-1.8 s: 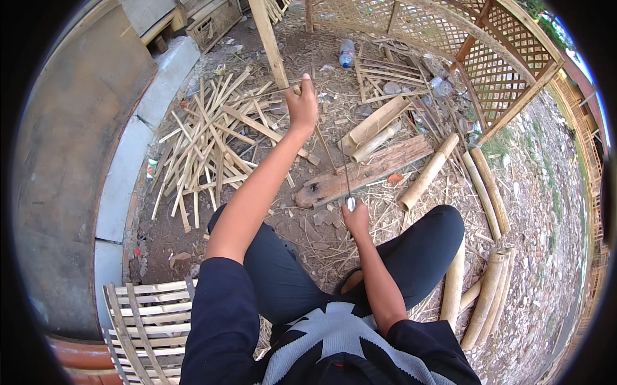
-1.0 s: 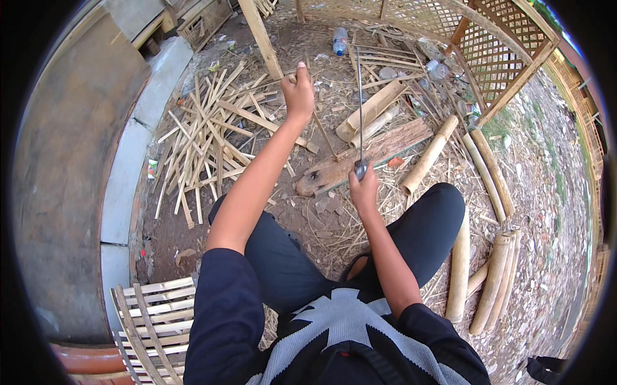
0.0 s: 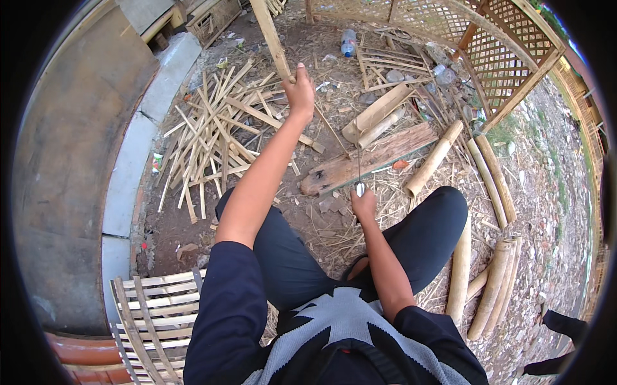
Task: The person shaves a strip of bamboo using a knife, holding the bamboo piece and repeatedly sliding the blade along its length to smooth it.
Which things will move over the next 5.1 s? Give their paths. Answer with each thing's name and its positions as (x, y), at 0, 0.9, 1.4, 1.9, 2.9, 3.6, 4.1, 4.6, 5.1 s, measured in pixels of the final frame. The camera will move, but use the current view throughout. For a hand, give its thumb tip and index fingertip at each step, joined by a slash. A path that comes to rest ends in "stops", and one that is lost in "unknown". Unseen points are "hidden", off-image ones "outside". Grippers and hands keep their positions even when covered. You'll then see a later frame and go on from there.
machete with white handle: (360, 170) (346, 172) stops
thin bamboo strip: (326, 121) (302, 102) (310, 88) (331, 96) (333, 91) (327, 86) stops
left hand: (300, 63)/(303, 80) (185, 61)/(195, 77) (179, 82)/(194, 86) (206, 92)/(229, 95) (231, 84)/(234, 93) (229, 82)/(233, 84) stops
right hand: (352, 191)/(361, 192) (394, 139)/(377, 136) (410, 103)/(400, 104) (412, 106)/(406, 103) (430, 105)/(419, 99) (427, 106)/(420, 102) (432, 104)/(422, 100) (430, 105)/(423, 103) (427, 107)/(420, 104)

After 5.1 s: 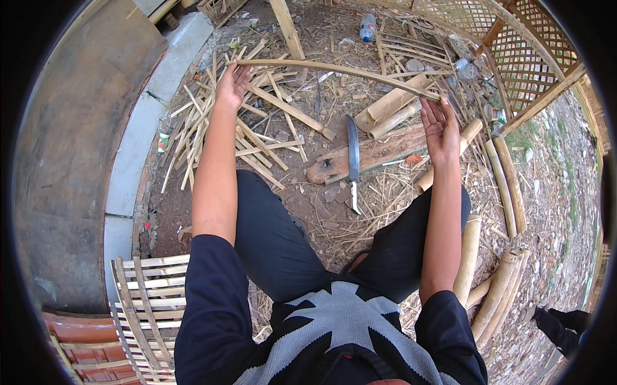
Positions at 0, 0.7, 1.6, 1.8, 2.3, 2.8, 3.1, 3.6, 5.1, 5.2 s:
thin bamboo strip: (340, 68) (339, 72) (259, 64) (212, 76) hidden hidden hidden hidden hidden hidden
split half bamboo section: (390, 103) (390, 103) (390, 103) (390, 103) (390, 103) (390, 103) (390, 103) (390, 103) (378, 68) (369, 59)
left hand: (235, 61)/(238, 62) (238, 64)/(240, 64) (228, 61)/(229, 62) (192, 92)/(197, 91) (233, 85)/(235, 84) (297, 100)/(291, 101) (297, 111)/(292, 111) (301, 122)/(295, 121) (328, 121)/(324, 119) (329, 108)/(325, 104)
right hand: (445, 102)/(437, 97) (440, 103)/(433, 94) (402, 116)/(410, 112) (397, 118)/(405, 113) (378, 136)/(387, 126) (369, 146)/(379, 140) (368, 155)/(377, 153) (369, 157)/(376, 156) (370, 70)/(376, 72) (369, 60)/(375, 63)

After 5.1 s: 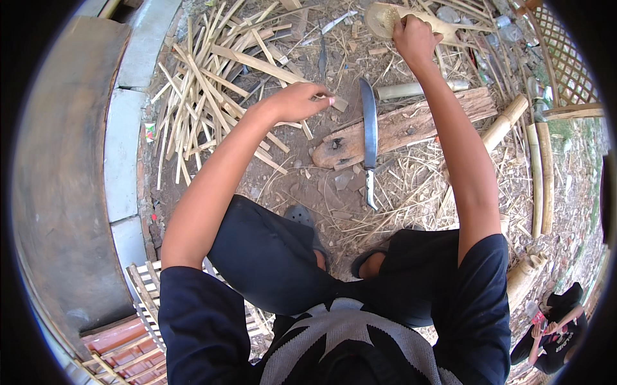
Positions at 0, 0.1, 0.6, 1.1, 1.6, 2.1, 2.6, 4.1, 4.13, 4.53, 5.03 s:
machete with white handle: (370, 140) (370, 140) (370, 140) (370, 140) (376, 135) (374, 130) (380, 117) outside outside outside outside
split half bamboo section: (410, 24) (397, 12) (271, 91) (242, 155) (246, 186) (246, 169) (277, 170) (364, 114) (366, 112) (356, 102) (351, 98)
left hand: (336, 101)/(330, 93) (336, 84)/(331, 74) (335, 78)/outside (296, 71)/(265, 16) (295, 74)/outside (271, 52)/outside (311, 21)/outside outside outside outside outside
right hand: (397, 22)/(405, 25) (395, 10)/(404, 14) (327, 25)/(337, 29) (376, 93)/(377, 95) (360, 171)/(377, 161) (361, 150)/(365, 157) (367, 139)/(367, 149) (408, 67)/(410, 80) (408, 65)/(410, 79) (392, 59)/(404, 73) (384, 54)/(397, 69)

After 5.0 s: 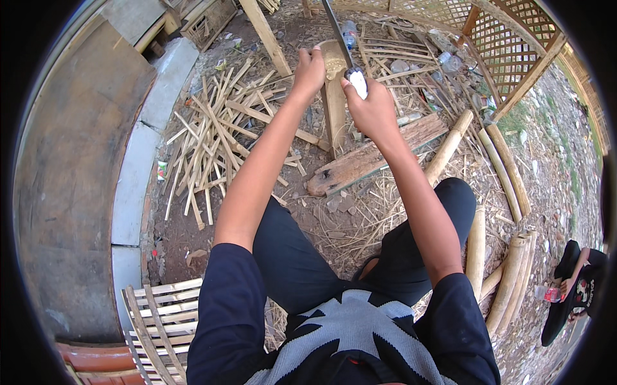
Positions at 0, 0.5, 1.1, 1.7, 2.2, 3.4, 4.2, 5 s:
left hand: (315, 47)/(313, 52) (315, 48)/(321, 53) (314, 48)/(316, 53) (315, 49)/(314, 50) (315, 49)/(313, 51) (314, 50)/(309, 52) (314, 51)/(316, 54) (321, 49)/(326, 60)
right hand: (346, 80)/(354, 91) (342, 81)/(354, 91) (341, 78)/(351, 89) (340, 77)/(350, 89) (339, 78)/(349, 87) (340, 92)/(352, 97) (336, 93)/(349, 98) (343, 96)/(357, 99)

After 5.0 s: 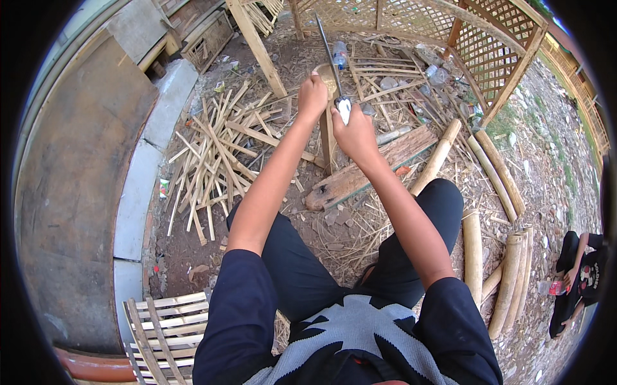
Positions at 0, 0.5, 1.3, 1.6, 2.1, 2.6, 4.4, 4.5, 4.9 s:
machete with white handle: (337, 81) (339, 78) (330, 86) (340, 87) (344, 76) (337, 73) (340, 62) (340, 61) (337, 72)
split half bamboo section: (328, 117) (331, 110) (322, 95) (328, 96) (333, 114) (329, 115) stops
left hand: (314, 71)/(319, 81) (327, 95)/(314, 98) (319, 103)/(336, 120) (336, 108)/(335, 124) (314, 67)/(324, 76) (311, 68)/(318, 79) (316, 69)/(319, 80) stops
right hand: (335, 112)/(348, 114) (339, 102)/(345, 114) (328, 103)/(335, 121) (339, 101)/(338, 113) (338, 102)/(346, 111) (334, 101)/(346, 109) (334, 91)/(344, 98) (333, 89)/(344, 96) (333, 100)/(345, 106)

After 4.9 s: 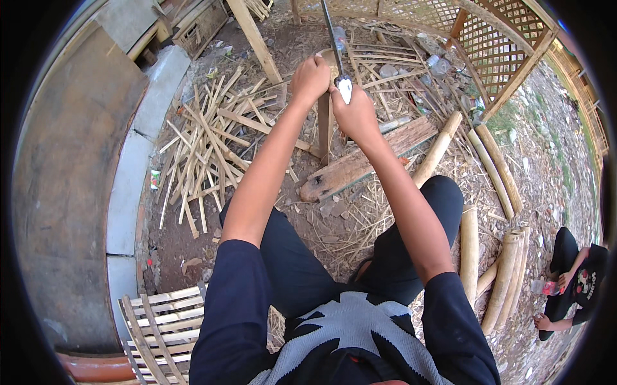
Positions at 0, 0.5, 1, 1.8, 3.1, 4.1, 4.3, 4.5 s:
machete with white handle: (338, 60) (341, 62) (327, 67) (324, 68) (324, 72) (324, 64) stops
split half bamboo section: (325, 108) (330, 104) (317, 76) (320, 74) (317, 77) (316, 75) stops
thick round bamboo pole: (438, 147) (438, 147) (438, 147) (438, 147) (436, 150) (462, 40) (407, 24) (373, 22)
left hand: (318, 56)/(318, 65) (322, 63)/(300, 54) (321, 92)/(337, 98) (315, 91)/(334, 108) (319, 97)/(334, 115) (319, 94)/(333, 108) stops
right hand: (332, 90)/(346, 96) (335, 86)/(342, 99) (328, 83)/(331, 101) (333, 79)/(342, 102) (422, 158)/(421, 164) (455, 79)/(461, 76) (419, 72)/(441, 54) (393, 67)/(417, 47)

